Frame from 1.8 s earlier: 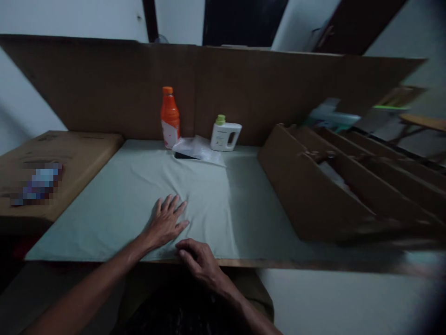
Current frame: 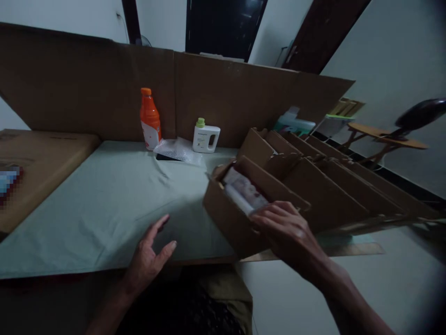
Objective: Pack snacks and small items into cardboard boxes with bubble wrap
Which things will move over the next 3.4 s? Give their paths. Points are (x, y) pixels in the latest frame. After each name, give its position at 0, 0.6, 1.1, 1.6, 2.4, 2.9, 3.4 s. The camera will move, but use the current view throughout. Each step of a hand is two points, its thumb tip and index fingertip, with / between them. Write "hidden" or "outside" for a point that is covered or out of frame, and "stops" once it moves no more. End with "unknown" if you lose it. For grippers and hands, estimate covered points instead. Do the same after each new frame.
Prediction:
open cardboard box with snack packets: (247, 207) (223, 211) (193, 190) (194, 189) (181, 190) (264, 210) (302, 205)
small bubble wrap roll: (238, 198) (238, 198) (238, 198) (183, 191) (184, 142) stops
left hand: (173, 239)/(168, 217) (183, 227)/(181, 215) (164, 214)/(157, 208) (166, 211)/(162, 204) (159, 217)/(152, 207) (223, 206)/(223, 199) unknown
right hand: (259, 219)/(251, 225) (238, 236)/(238, 231) (216, 200)/(214, 193) (194, 181)/(188, 183) (214, 156)/(212, 161) unknown

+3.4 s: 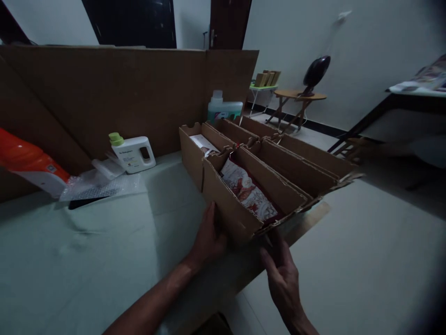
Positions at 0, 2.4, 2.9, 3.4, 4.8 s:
curled bubble wrap piece: hidden (168, 168) (152, 241) (153, 250) (156, 215)
right hand: (262, 248)/(272, 227) (311, 260)/(300, 248) (250, 159)/(251, 158) (275, 130)/(282, 136) unknown

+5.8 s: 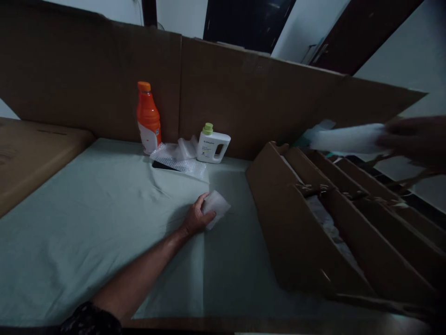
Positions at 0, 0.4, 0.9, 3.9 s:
curled bubble wrap piece: (216, 207) (177, 198) (173, 170) (219, 170)
folded bubble wrap piece: (345, 140) (178, 180) (168, 167) hidden
left hand: (216, 213)/(209, 193) (170, 182)/(178, 181) (154, 178)/(161, 175) (243, 266)/(237, 241)
right hand: (359, 119)/(355, 135) (179, 205)/(172, 195) (158, 170)/(166, 170) outside

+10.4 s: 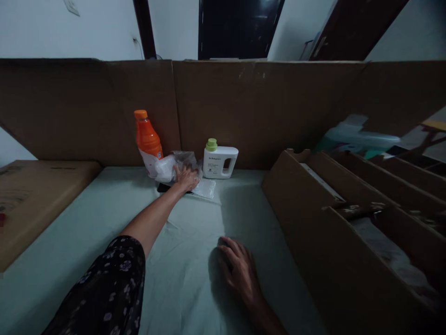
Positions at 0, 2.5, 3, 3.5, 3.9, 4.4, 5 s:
open cardboard box with snack packets: (376, 270) (376, 270) (376, 270) (390, 291) outside outside outside
right hand: (223, 259)/(215, 250) (216, 263)/(211, 254) (216, 261)/(209, 252) outside/(435, 331) outside unknown

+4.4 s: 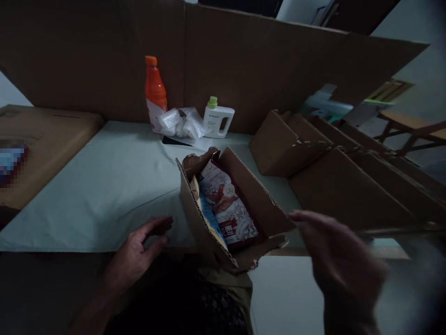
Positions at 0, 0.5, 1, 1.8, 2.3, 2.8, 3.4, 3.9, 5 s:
open cardboard box with snack packets: (229, 209) (215, 207) (159, 175) (151, 161) (161, 165) (161, 162) (176, 145) (181, 144) (181, 144)
bubble wrap sheet: (193, 123) (193, 123) (193, 123) (193, 123) (198, 121) (236, 170) (236, 170) hidden (204, 224)
left hand: (168, 233)/(170, 218) (181, 195)/(177, 179) (143, 200)/(131, 187) (145, 186)/(136, 177) (144, 186)/(136, 178) (143, 185)/(136, 176) (161, 170)/(154, 158) (152, 204)/(152, 194) (193, 238)/(199, 227)
right hand: (303, 229)/(297, 218) (239, 237)/(243, 213) (205, 188)/(199, 177) (206, 174)/(201, 173) (211, 138)/(206, 130) (257, 200)/(252, 197) (203, 177)/(204, 158) unknown

